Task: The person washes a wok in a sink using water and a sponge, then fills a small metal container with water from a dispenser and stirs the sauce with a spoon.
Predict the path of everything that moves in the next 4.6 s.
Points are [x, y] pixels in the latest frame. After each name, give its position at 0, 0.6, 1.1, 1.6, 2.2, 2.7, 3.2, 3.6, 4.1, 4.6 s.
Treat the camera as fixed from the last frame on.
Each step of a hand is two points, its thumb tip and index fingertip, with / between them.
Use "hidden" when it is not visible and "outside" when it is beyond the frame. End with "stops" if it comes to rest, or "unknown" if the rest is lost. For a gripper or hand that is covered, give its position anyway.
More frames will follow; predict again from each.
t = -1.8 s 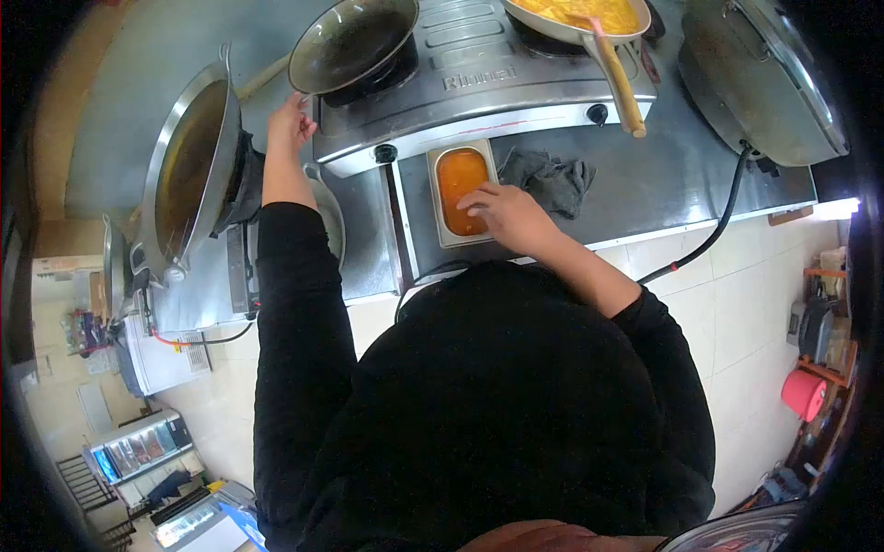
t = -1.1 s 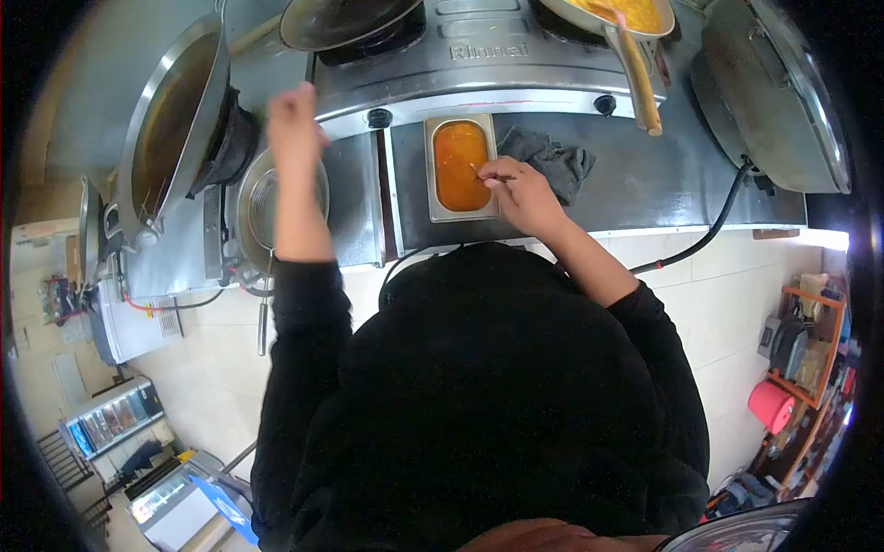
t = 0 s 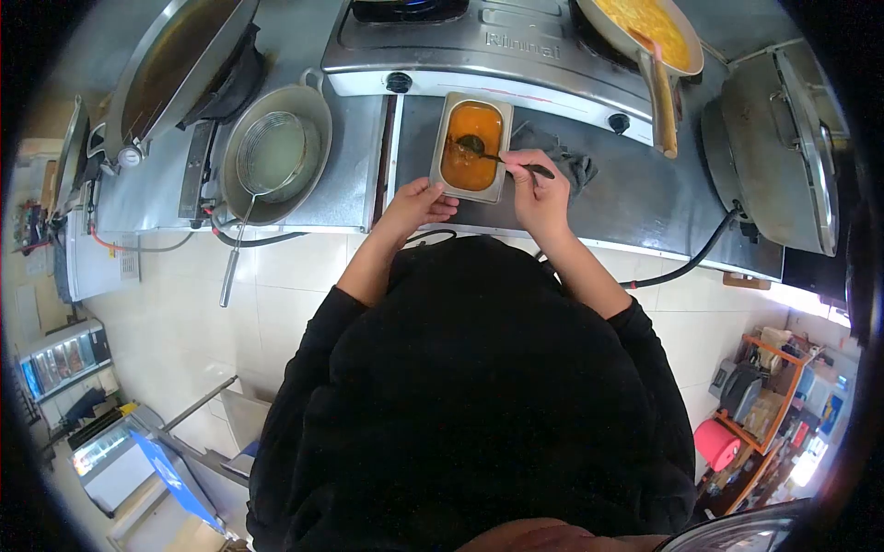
black spoon: [504, 159] [482, 147] [501, 171] [507, 166] [505, 168] [501, 171] [493, 157] [499, 174] [498, 143] [504, 170]
right hand: [515, 164]/[511, 160] [507, 170]/[488, 158] [500, 170]/[495, 170] [527, 158]/[520, 158] [525, 165]/[523, 161] [503, 167]/[503, 164] [494, 156]/[495, 152] [501, 170]/[500, 168] [500, 145]/[499, 141] [506, 165]/[508, 161]

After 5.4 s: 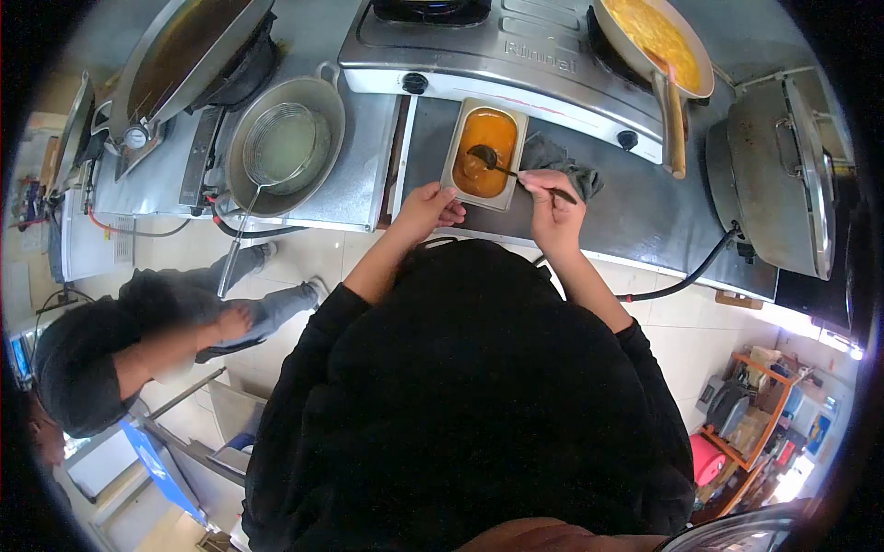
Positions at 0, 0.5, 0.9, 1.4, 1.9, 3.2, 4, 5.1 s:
black spoon: [517, 174] [513, 183] [509, 161] [519, 158] [515, 178] [513, 147] [509, 158] [517, 151]
right hand: [533, 183]/[532, 180] [519, 182]/[518, 179] [512, 160]/[513, 158] [523, 154]/[525, 152] [518, 175]/[519, 173] [516, 153]/[516, 148] [513, 164]/[511, 159] [517, 154]/[517, 151]

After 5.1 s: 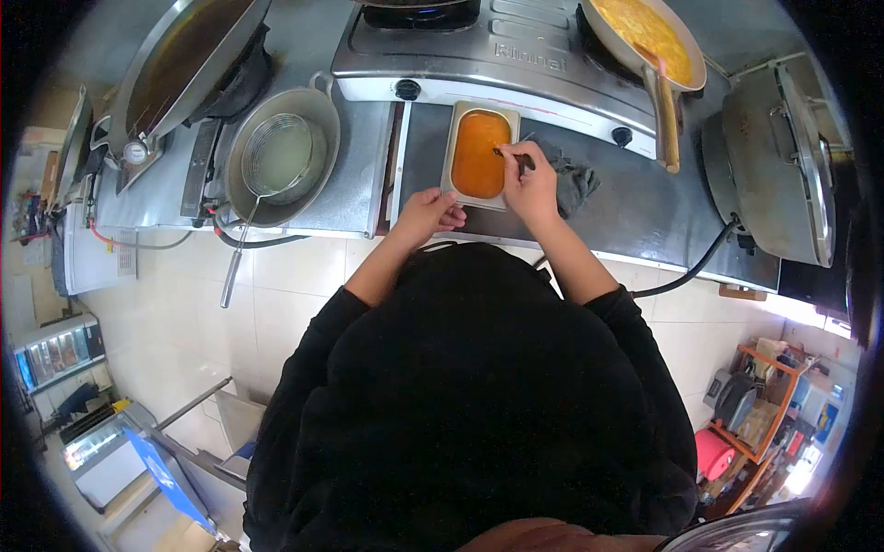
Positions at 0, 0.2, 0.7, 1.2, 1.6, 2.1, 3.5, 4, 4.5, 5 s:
black spoon: [510, 153] [513, 171] [525, 177] [515, 168] [500, 161] [514, 178] hidden [506, 171] [522, 180] [529, 174]
left hand: [455, 192]/[457, 205] [454, 192]/[456, 205] [454, 192]/[456, 204] [454, 192]/[456, 206] [450, 190]/[453, 202] [411, 171]/[424, 174] [457, 197]/[445, 201] [455, 197]/[447, 208] [455, 196]/[450, 203] [456, 188]/[456, 187]
right hand: [510, 156]/[510, 152] [517, 170]/[518, 166] [537, 168]/[536, 164] [527, 173]/[528, 169] [502, 167]/[497, 161] [515, 171]/[512, 172] [495, 175]/[497, 166] [507, 177]/[505, 169] [538, 174]/[536, 170] [548, 177]/[551, 173]

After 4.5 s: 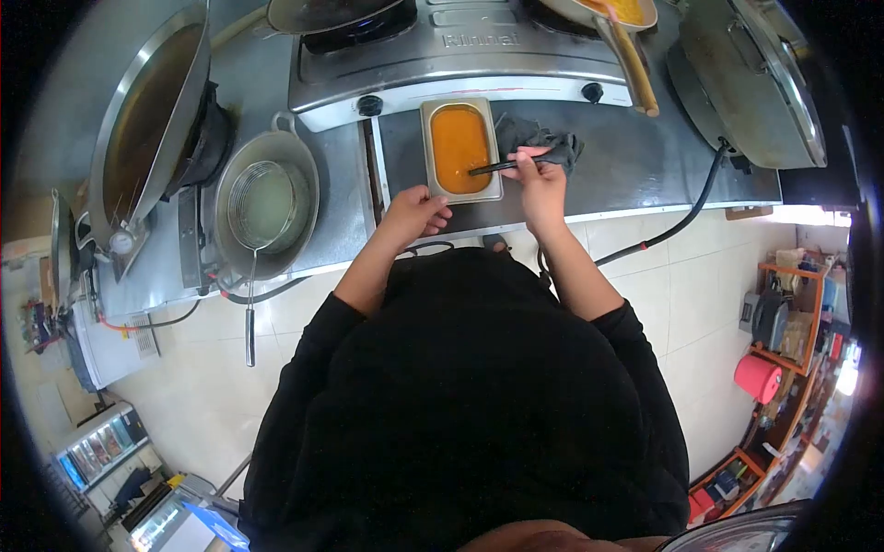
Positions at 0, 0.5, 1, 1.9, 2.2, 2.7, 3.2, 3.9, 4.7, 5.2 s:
black spoon: [507, 164] [512, 157] [503, 162] [481, 159] [484, 137] [494, 168] [475, 143] [492, 151] [496, 157] [503, 155]
left hand: [445, 198]/[442, 206] [443, 190]/[443, 188] [446, 189]/[442, 192] [448, 191]/[445, 192] stops
right hand: [521, 154]/[518, 150] [532, 155]/[533, 149] [517, 163]/[515, 161] [481, 160]/[480, 155] [486, 140]/[485, 134] [492, 167]/[494, 164] [475, 147]/[473, 141] [493, 147]/[493, 144] [500, 155]/[500, 152] [509, 145]/[510, 141]

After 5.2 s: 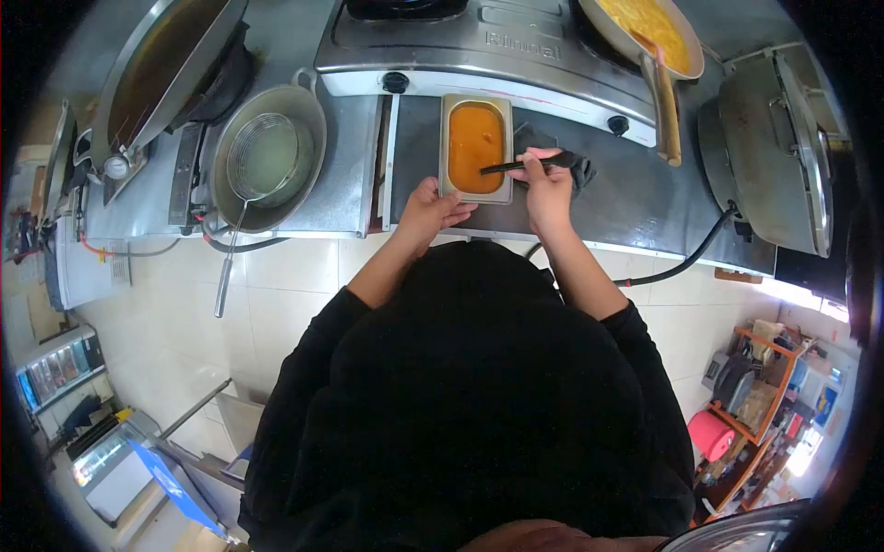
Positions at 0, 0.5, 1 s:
black spoon: [517, 164] [519, 161] [486, 156]
right hand: [526, 156]/[527, 152] [541, 161]/[542, 157] [503, 170]/[487, 162]

